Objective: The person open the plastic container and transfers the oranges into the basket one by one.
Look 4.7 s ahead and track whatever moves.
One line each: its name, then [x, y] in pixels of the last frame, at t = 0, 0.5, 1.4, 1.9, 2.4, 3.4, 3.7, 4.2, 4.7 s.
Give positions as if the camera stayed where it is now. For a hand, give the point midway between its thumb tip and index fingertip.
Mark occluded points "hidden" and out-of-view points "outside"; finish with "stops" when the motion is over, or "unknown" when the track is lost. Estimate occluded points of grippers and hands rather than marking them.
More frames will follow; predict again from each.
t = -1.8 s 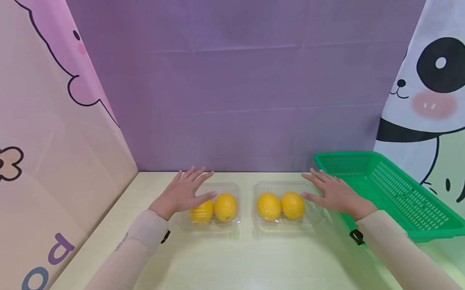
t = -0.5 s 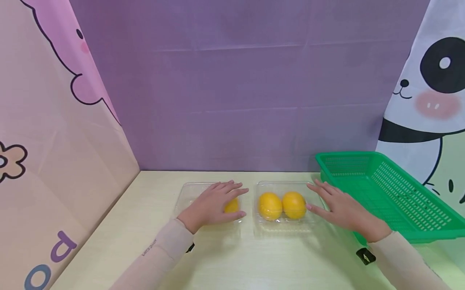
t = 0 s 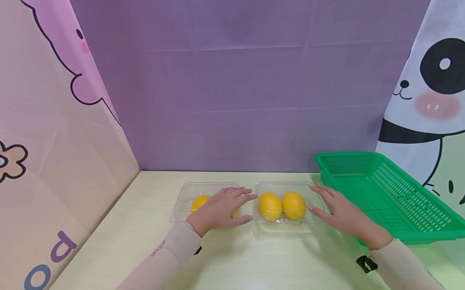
left hand: [248, 205] [255, 208] [257, 212] stops
right hand: [301, 195] [307, 197] [310, 207] [311, 212] [312, 213] [314, 214] stops

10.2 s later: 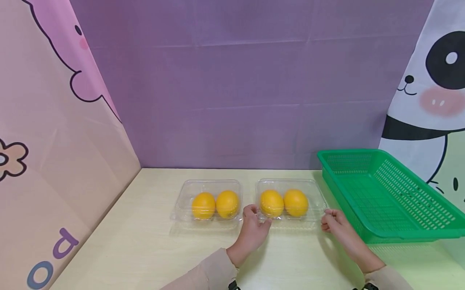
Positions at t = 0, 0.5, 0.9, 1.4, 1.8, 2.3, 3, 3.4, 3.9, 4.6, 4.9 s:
left hand: [258, 212] [258, 213] [258, 214] [258, 215] [257, 211] [257, 210] [262, 206] [266, 205] [267, 209] [267, 204] [266, 201]

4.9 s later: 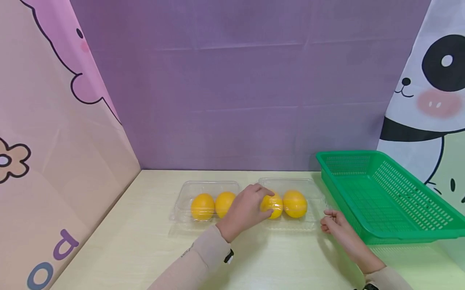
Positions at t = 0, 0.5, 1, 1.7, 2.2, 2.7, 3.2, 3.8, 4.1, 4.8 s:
clear plastic clamshell container: [291, 202] [291, 202] [290, 200] [290, 198] [289, 195] [289, 192] [289, 190] stops
left hand: [265, 202] [265, 191] [264, 182] [262, 172] [259, 162] [255, 155] [254, 155] [252, 161] [252, 162] [253, 167]

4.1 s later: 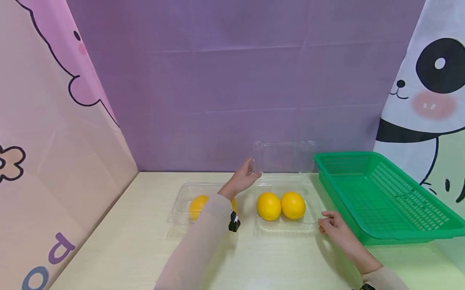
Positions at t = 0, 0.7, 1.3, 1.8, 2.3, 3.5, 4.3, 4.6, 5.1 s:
left hand: [249, 163] [250, 168] [248, 171] [250, 178] [251, 190] [248, 200] [247, 204] stops
right hand: [311, 214] [311, 215] [312, 214] [312, 214] [312, 215] [313, 214] [304, 199] [299, 197] [290, 197]

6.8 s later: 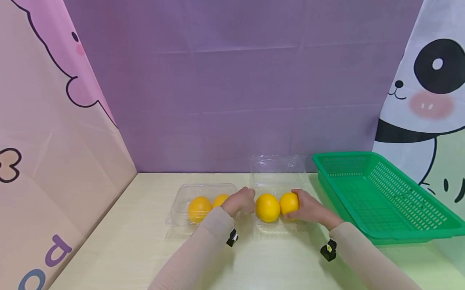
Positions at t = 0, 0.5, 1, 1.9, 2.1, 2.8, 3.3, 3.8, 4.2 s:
orange: [291, 205] [292, 206] [292, 206] [293, 201] [294, 197] [299, 185] [306, 173] [314, 166] [321, 164]
right hand: [281, 202] [281, 202] [281, 202] [284, 197] [285, 193] [289, 182] [296, 170] [304, 163] [311, 161]

